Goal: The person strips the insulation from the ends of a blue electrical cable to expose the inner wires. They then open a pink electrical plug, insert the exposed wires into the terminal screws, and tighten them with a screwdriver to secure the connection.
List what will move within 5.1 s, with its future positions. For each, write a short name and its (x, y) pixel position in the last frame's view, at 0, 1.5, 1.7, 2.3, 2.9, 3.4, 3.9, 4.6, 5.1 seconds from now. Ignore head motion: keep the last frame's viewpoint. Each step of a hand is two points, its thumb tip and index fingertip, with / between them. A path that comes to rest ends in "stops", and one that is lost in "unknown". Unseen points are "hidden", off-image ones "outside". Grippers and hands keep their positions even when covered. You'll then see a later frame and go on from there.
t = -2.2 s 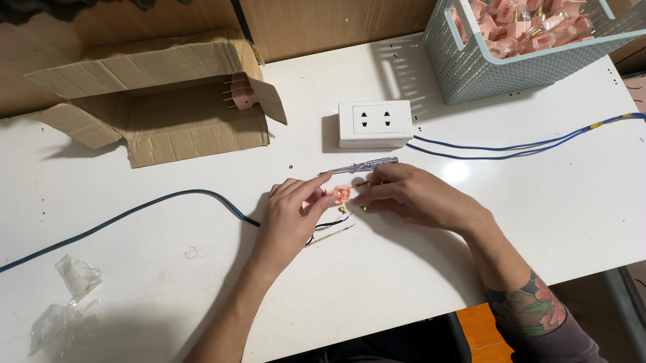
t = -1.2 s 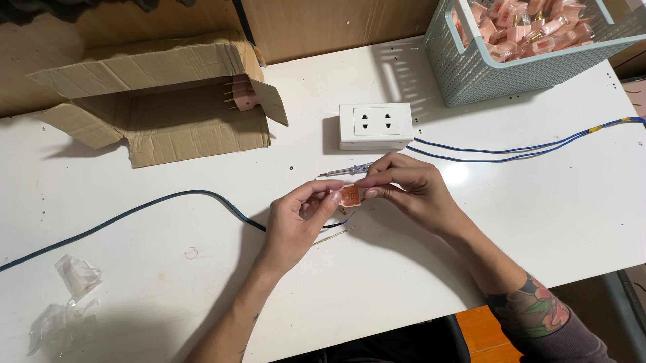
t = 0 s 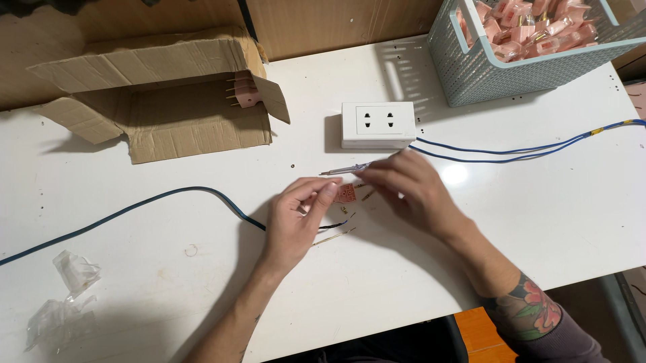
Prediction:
brass plug pin: hidden (350, 196) (351, 196) (354, 196) (365, 183) (365, 188) (362, 193) stops
left hand: (333, 187)/(341, 184) (338, 194)/(349, 188) (340, 196)/(349, 191) (341, 196)/(350, 207) (348, 229)/(340, 214) (342, 207)/(351, 202) (340, 204)/(347, 201) (338, 203)/(343, 200) (341, 207)/(345, 205)
right hand: (366, 180)/(358, 171) (361, 190)/(358, 189) (362, 190)/(356, 190) (357, 199)/(351, 193) (371, 182)/(366, 179) (370, 187)/(366, 186) (365, 191)/(363, 189) stops

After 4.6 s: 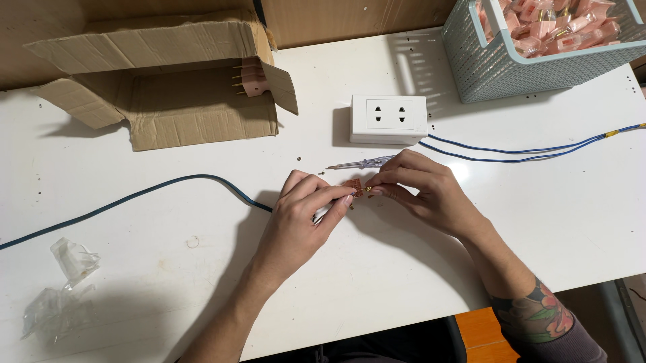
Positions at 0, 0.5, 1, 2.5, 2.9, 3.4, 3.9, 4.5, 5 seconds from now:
brass plug pin: (368, 190) (368, 189) (364, 193) (352, 184) (350, 184) hidden hidden hidden hidden
left hand: (346, 199)/(351, 197) (349, 203)/(353, 202) (351, 203)/(353, 199) (347, 198)/(345, 180) (344, 193)/(344, 188) (349, 191)/(348, 185) (356, 185)/(359, 183) (366, 203)/(358, 181) (361, 203)/(361, 192)
right hand: (373, 189)/(369, 186) (372, 188)/(370, 186) (369, 193)/(364, 189) (358, 186)/(355, 179) (363, 184)/(357, 178) (373, 181)/(362, 181) (369, 182)/(369, 182) stops

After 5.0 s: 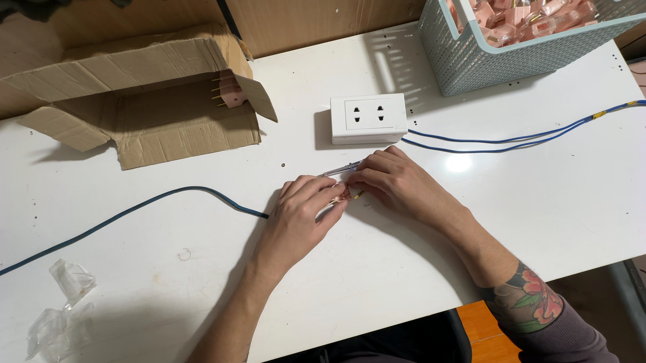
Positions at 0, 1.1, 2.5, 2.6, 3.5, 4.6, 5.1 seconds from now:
clear-handled screwdriver: (350, 166) (350, 166) (373, 167) (373, 167) (365, 174) (349, 181) (358, 180)
right hand: (354, 186)/(353, 184) (388, 167)/(388, 149) (392, 159)/(384, 149) (390, 159)/(382, 149) (366, 181)/(370, 161) (350, 181)/(343, 168) (349, 191)/(364, 169)

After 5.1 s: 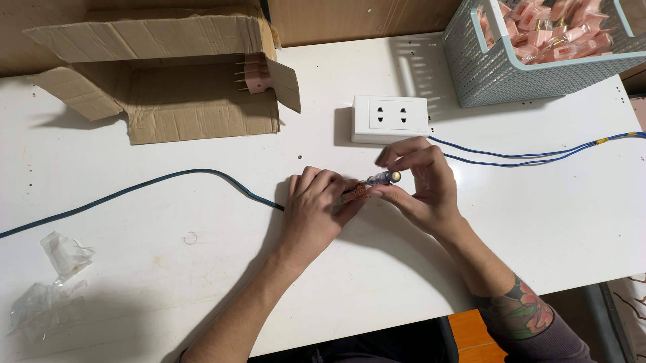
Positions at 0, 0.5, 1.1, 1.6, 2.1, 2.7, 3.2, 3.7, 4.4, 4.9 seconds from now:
clear-handled screwdriver: (382, 178) (373, 177) (377, 178) (402, 164) (476, 180) stops
left hand: (367, 201)/(354, 188) (365, 200)/(354, 187) (366, 200)/(355, 187) (365, 199)/(354, 187) (360, 201)/(354, 186) (359, 201)/(353, 186) (363, 211)/(353, 174) (355, 206)/(349, 197) (330, 198)/(347, 203) (361, 199)/(360, 199)
right hand: (372, 188)/(390, 168) (382, 174)/(369, 159) (384, 181)/(378, 170) (419, 164)/(409, 151) (377, 185)/(375, 180) (376, 185)/(374, 182) (384, 193)/(384, 189) (385, 190)/(389, 187) (399, 194)/(400, 193) (390, 191)/(389, 187)

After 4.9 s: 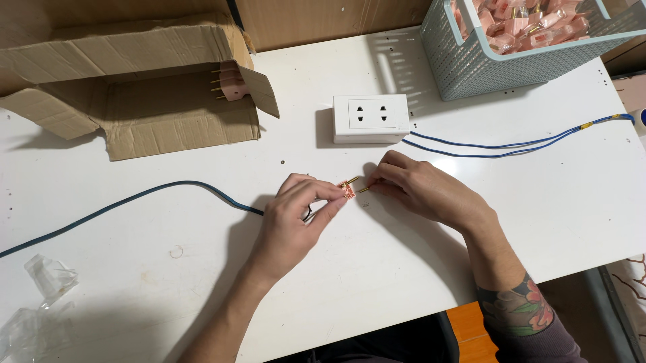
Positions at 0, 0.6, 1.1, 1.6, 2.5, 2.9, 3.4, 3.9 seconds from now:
brass plug pin: (363, 189) (360, 180) (363, 180) (353, 193) (348, 193) (346, 194) (349, 195) (362, 186)
left hand: (343, 201)/(342, 201) (325, 186)/(330, 180) (329, 186)/(332, 176) (335, 192)/(339, 186) (347, 197)/(342, 183) (350, 197)/(342, 183) (346, 199)/(347, 185) (347, 210)/(340, 196)
right hand: (375, 190)/(374, 187) (376, 179)/(376, 174) (376, 178)/(379, 174) (362, 194)/(361, 190) (355, 194)/(349, 191) (357, 198)/(347, 195) (359, 198)/(351, 194) (370, 187)/(363, 183)

